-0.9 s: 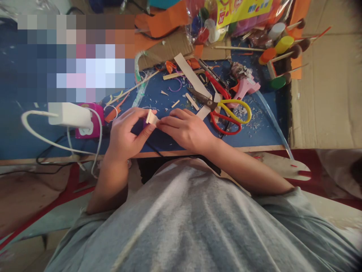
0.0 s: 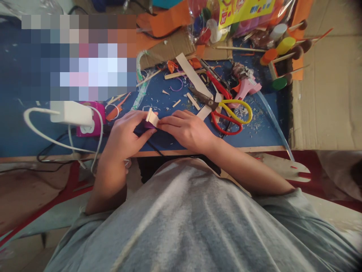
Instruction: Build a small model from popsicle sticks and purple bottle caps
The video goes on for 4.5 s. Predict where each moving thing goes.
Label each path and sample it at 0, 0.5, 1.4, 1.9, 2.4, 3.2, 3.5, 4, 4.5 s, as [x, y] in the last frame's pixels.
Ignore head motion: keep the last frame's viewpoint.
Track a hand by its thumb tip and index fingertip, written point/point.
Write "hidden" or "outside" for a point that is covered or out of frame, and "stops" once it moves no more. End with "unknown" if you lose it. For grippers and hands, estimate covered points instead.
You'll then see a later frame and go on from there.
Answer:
popsicle stick frame with a purple wheel: [153, 119] [154, 116] [158, 121] [164, 124] [165, 125] [164, 121] [164, 121] [163, 121] [174, 114]
flat wooden strip: hidden hidden [174, 93] [171, 100] stops
left hand: [155, 129]/[155, 119] [155, 130]/[151, 114] [156, 130]/[152, 118] [161, 135]/[155, 116] [162, 134]/[158, 115] [164, 138]/[153, 113] [164, 134]/[152, 114] [161, 135]/[147, 115] unknown
right hand: [167, 131]/[156, 127] [170, 126]/[156, 128] [189, 105]/[183, 100] [169, 134]/[168, 132] [170, 132]/[168, 131] [170, 127]/[170, 127] [170, 127]/[170, 127] [169, 129]/[169, 129] [178, 123]/[177, 123]

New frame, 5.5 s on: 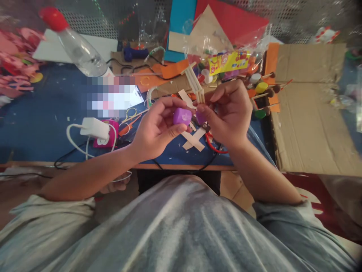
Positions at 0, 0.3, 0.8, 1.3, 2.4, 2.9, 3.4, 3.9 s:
popsicle stick frame with a purple wheel: [199, 92] [204, 94] [197, 101] [189, 108] [186, 115] stops
purple bottle cap: [182, 117] [188, 123] [186, 127] [186, 131] [187, 135] stops
left hand: [188, 131]/[183, 109] [192, 134]/[191, 116] [192, 139]/[190, 121] [192, 139]/[191, 127] [191, 141]/[190, 129] [191, 140]/[191, 130] [192, 141]/[191, 128] [191, 140]/[189, 132]
right hand: [199, 107]/[206, 101] [194, 110]/[205, 103] [192, 116]/[203, 110] [189, 115]/[190, 113] [188, 114]/[189, 115] [193, 111]/[193, 117] [204, 105]/[199, 112] [190, 119]/[191, 117]

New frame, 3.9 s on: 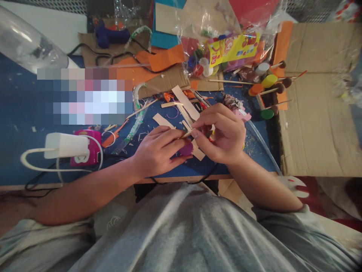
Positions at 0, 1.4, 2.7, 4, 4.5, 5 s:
popsicle stick frame with a purple wheel: [187, 124] [186, 124] [172, 116] [178, 122] [185, 127] [186, 127]
purple bottle cap: [186, 150] [184, 152] [178, 136] [182, 141] stops
left hand: [191, 155]/[188, 144] [191, 155]/[187, 146] [188, 155]/[182, 127] [189, 157]/[187, 133] [186, 150]/[188, 142] [191, 149]/[187, 141]
right hand: [190, 133]/[191, 130] [191, 143]/[181, 144] [184, 145]/[186, 134] [189, 146]/[183, 143] [178, 157]/[182, 147] [175, 161]/[189, 149]

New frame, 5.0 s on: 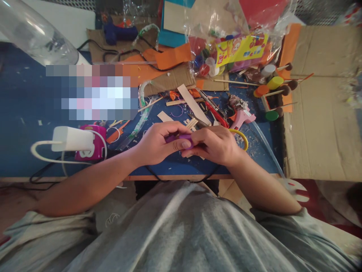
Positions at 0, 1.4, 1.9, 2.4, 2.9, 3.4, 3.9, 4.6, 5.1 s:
right hand: [180, 158]/[194, 146] [178, 153]/[196, 142] [178, 156]/[199, 145] [179, 157]/[194, 141] [179, 151]/[199, 145] [180, 154]/[192, 139] [180, 154]/[200, 147] [180, 152]/[194, 144] [181, 152]/[197, 139]

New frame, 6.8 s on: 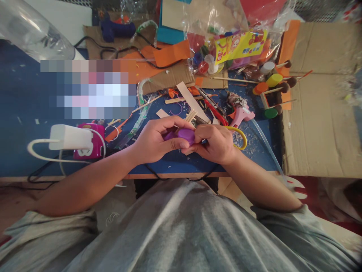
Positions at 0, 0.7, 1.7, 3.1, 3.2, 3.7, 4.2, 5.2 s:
popsicle stick frame with a purple wheel: [189, 117] [175, 106] [180, 111] [179, 110] [179, 110] [179, 108] [177, 104] [182, 111]
purple bottle cap: [187, 136] [182, 128] [183, 128] [182, 128] [183, 129] [183, 128] [182, 129] [183, 136]
left hand: [195, 150]/[191, 131] [191, 151]/[187, 121] [194, 151]/[187, 124] [194, 149]/[186, 123] [194, 150]/[187, 124] [193, 150]/[187, 123] [193, 146]/[184, 122] [193, 153]/[192, 129]
right hand: [179, 152]/[193, 143] [185, 137]/[189, 128] [192, 129]/[192, 129] [187, 130]/[188, 127] [189, 130]/[189, 128] [195, 129]/[191, 126] [191, 134]/[186, 126] [183, 144]/[191, 138]

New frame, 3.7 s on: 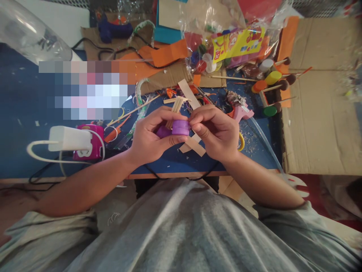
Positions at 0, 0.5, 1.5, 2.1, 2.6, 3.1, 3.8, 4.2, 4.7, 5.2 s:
purple bottle cap: [180, 128] [179, 129] [181, 136] [181, 134] [181, 135] [178, 132] [182, 132] [182, 131] [178, 130] [179, 128]
left hand: [190, 149]/[184, 123] [191, 145]/[181, 121] [191, 153]/[189, 128] [191, 153]/[188, 126] [190, 151]/[189, 126] [189, 147]/[182, 126] [192, 147]/[186, 126] [191, 148]/[185, 123] [188, 142]/[182, 122] [186, 131]/[183, 121]
right hand: [191, 129]/[188, 126] [188, 133]/[184, 125] [181, 143]/[189, 138] [183, 144]/[190, 133] [181, 144]/[189, 138] [185, 137]/[186, 132] [191, 134]/[189, 136] [191, 135]/[188, 137] [181, 138]/[183, 127] [187, 128]/[189, 132]

